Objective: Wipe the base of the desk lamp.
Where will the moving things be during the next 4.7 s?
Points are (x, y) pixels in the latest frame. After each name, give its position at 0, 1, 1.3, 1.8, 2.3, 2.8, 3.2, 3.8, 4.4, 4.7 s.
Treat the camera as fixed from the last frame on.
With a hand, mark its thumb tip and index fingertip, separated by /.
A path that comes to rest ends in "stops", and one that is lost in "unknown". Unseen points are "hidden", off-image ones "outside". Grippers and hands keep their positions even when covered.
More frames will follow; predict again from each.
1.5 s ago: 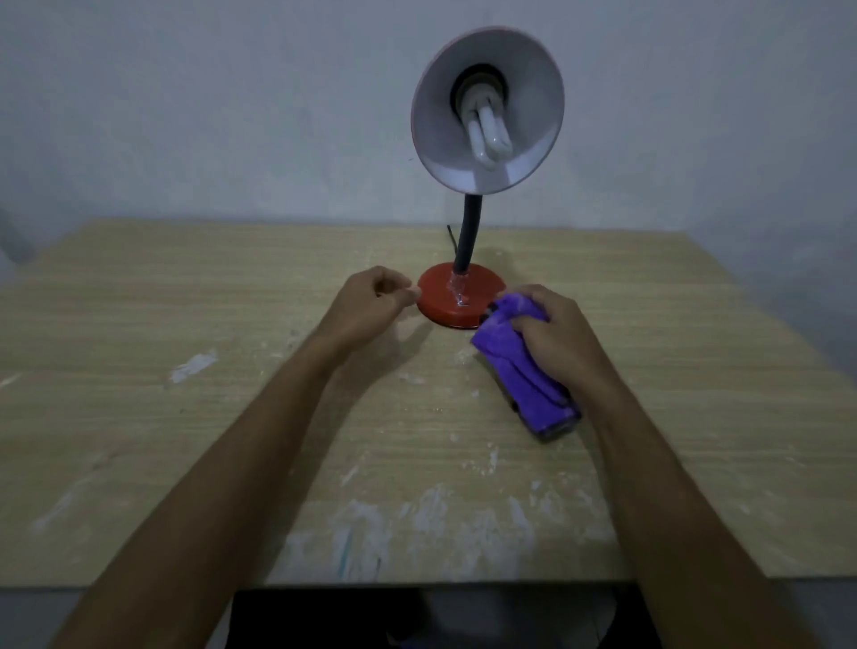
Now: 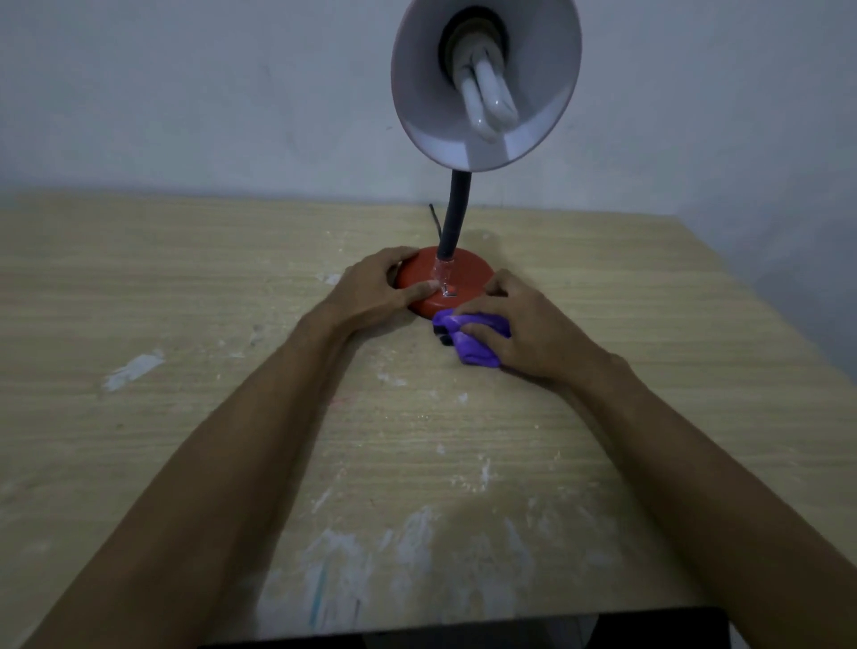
purple rag with dark trim: (477, 339) (468, 329) (520, 323) (518, 321) (519, 283) (539, 309) (453, 281) (457, 292) (430, 285) (419, 273)
left hand: (440, 286)/(415, 250) (439, 284)/(414, 250) (438, 284)/(413, 250) (440, 284)/(416, 249) (450, 300)/(421, 250) (449, 320)/(418, 250) (431, 319)/(409, 253) (422, 334)/(410, 255) (414, 331)/(416, 268) (419, 329)/(415, 264)
right hand: (465, 326)/(454, 307) (455, 328)/(448, 310) (502, 318)/(499, 301) (503, 314)/(504, 304) (493, 248)/(485, 257) (517, 263)/(516, 254) (438, 265)/(461, 261) (455, 265)/(459, 248) (421, 264)/(419, 244) (415, 264)/(426, 246)

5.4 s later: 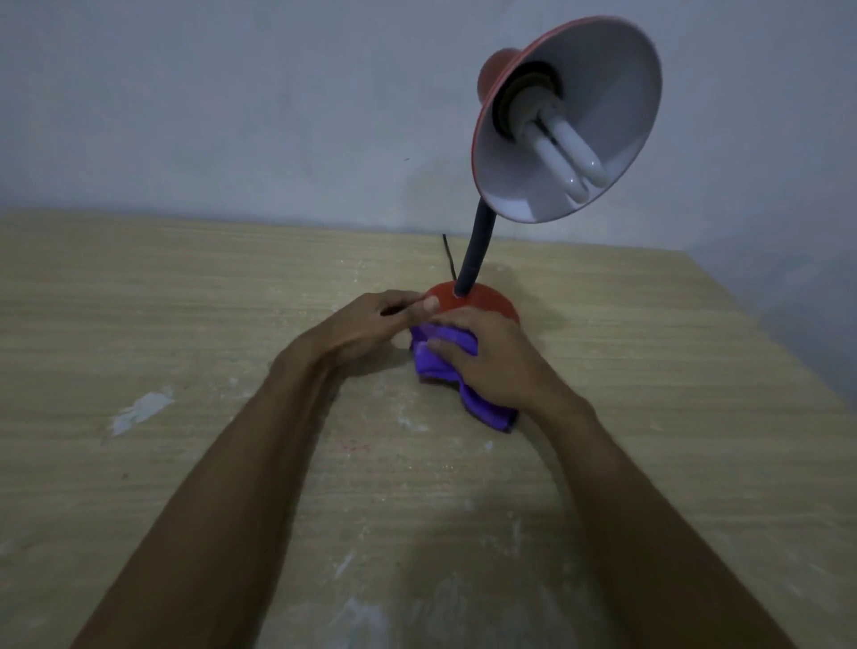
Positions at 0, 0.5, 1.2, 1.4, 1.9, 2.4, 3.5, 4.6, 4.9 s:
red desk lamp: (486, 211) (486, 210) (485, 210) (486, 209) (487, 209) (487, 208) (487, 206) (481, 227) (478, 228)
purple rag with dark trim: (458, 369) (485, 360) (473, 350) (494, 369) (519, 375) (489, 362) (450, 345) (435, 332) (429, 317)
left hand: (442, 303)/(433, 298) (435, 287)/(432, 294) (438, 336)/(423, 296) (440, 338)/(421, 296) (438, 338)/(422, 294) (438, 337)/(422, 293) (414, 281)/(435, 312) (478, 297)/(455, 279) (469, 295)/(460, 278)
right hand: (432, 337)/(428, 316) (469, 344)/(464, 319) (464, 338)/(456, 317) (484, 353)/(473, 335) (507, 355)/(491, 337) (491, 341)/(492, 327) (447, 318)/(444, 306) (510, 309)/(503, 301) (512, 309)/(507, 298)

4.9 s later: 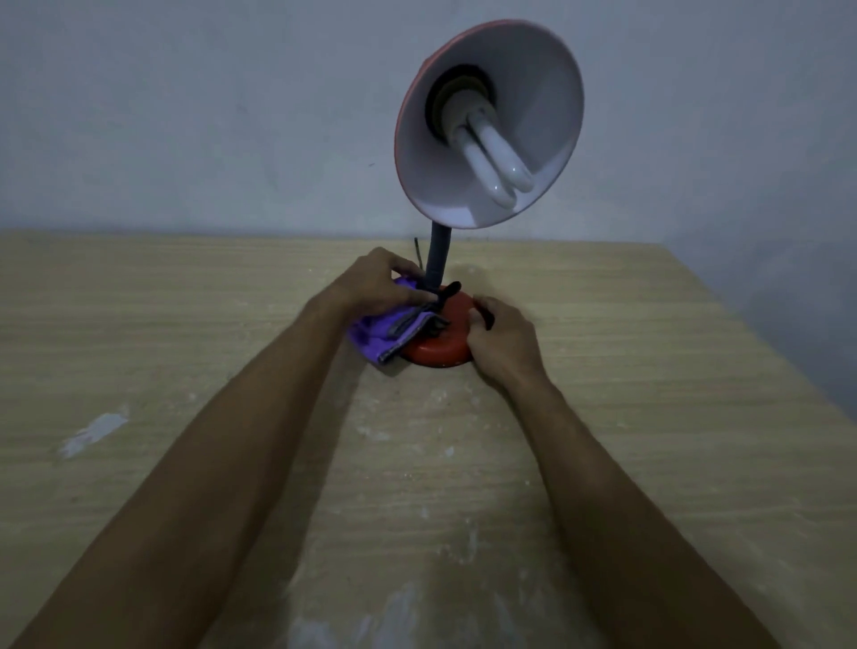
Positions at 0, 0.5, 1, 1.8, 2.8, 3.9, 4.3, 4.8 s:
purple rag with dark trim: (396, 322) (386, 356) (402, 351) (392, 322) (467, 402) (470, 353) (436, 314) (480, 311)
left hand: (434, 299)/(427, 282) (405, 321)/(414, 315) (428, 317)/(428, 297) (407, 284)/(402, 301) (415, 293)/(445, 324) (397, 265)/(463, 320) (427, 366)/(397, 284) (425, 365)/(401, 289)
right hand: (478, 311)/(474, 300) (472, 308)/(472, 299) (476, 308)/(472, 299) (470, 309)/(475, 298) (473, 357)/(460, 327) (467, 339)/(473, 282) (434, 325)/(427, 299) (482, 311)/(475, 305)

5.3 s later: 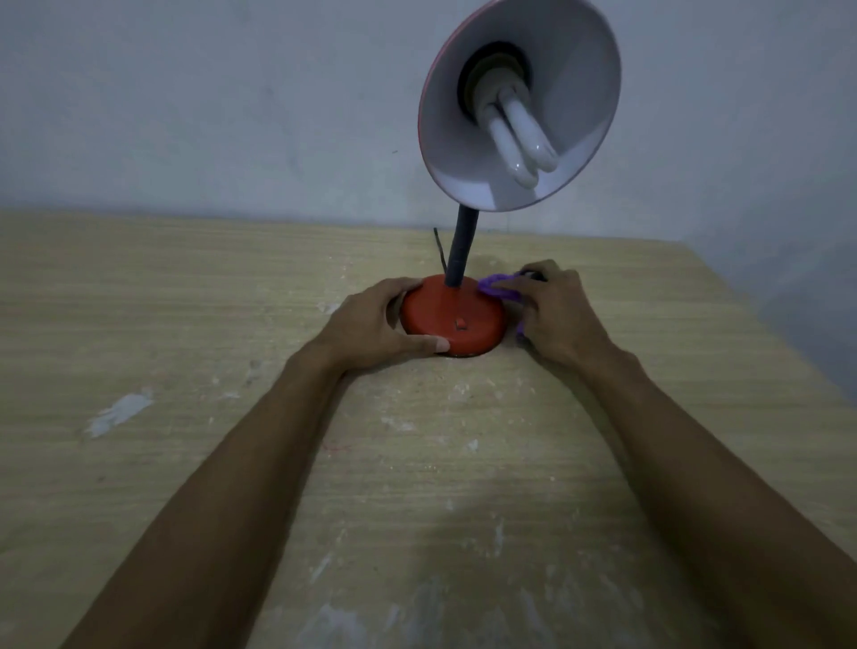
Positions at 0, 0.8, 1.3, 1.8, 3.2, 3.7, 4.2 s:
red desk lamp: (469, 214) (469, 214) (467, 212) (469, 214) (468, 216) (469, 217) (429, 194)
purple rag with dark trim: (508, 293) (456, 308) (472, 350) (526, 340) (526, 336) (550, 337) (482, 296)
left hand: (450, 348)/(422, 279) (434, 370)/(421, 280) (424, 374)/(410, 283) (445, 357)/(414, 285) (444, 354)/(414, 288) (490, 364)/(418, 279) (435, 313)/(404, 251)
right hand: (528, 316)/(496, 282) (460, 341)/(440, 287) (488, 391)/(457, 354) (524, 383)/(509, 339) (522, 343)/(514, 332) (537, 318)/(537, 300) (446, 301)/(468, 263)

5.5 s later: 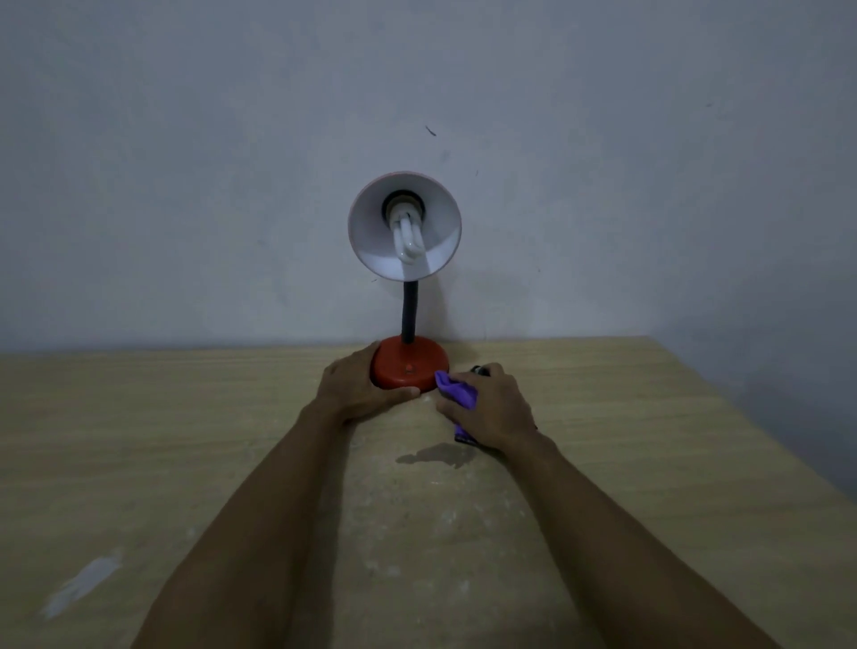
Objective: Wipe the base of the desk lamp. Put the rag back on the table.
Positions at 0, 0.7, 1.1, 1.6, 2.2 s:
purple rag with dark trim: (459, 397) (516, 483) (680, 585) outside outside
left hand: (424, 390)/(391, 343) (494, 433)/(492, 459) (637, 516)/(613, 519) outside/(716, 599) outside
right hand: (436, 399)/(450, 372) (545, 444)/(570, 377) (765, 520)/(725, 525) (816, 623)/(840, 558) outside

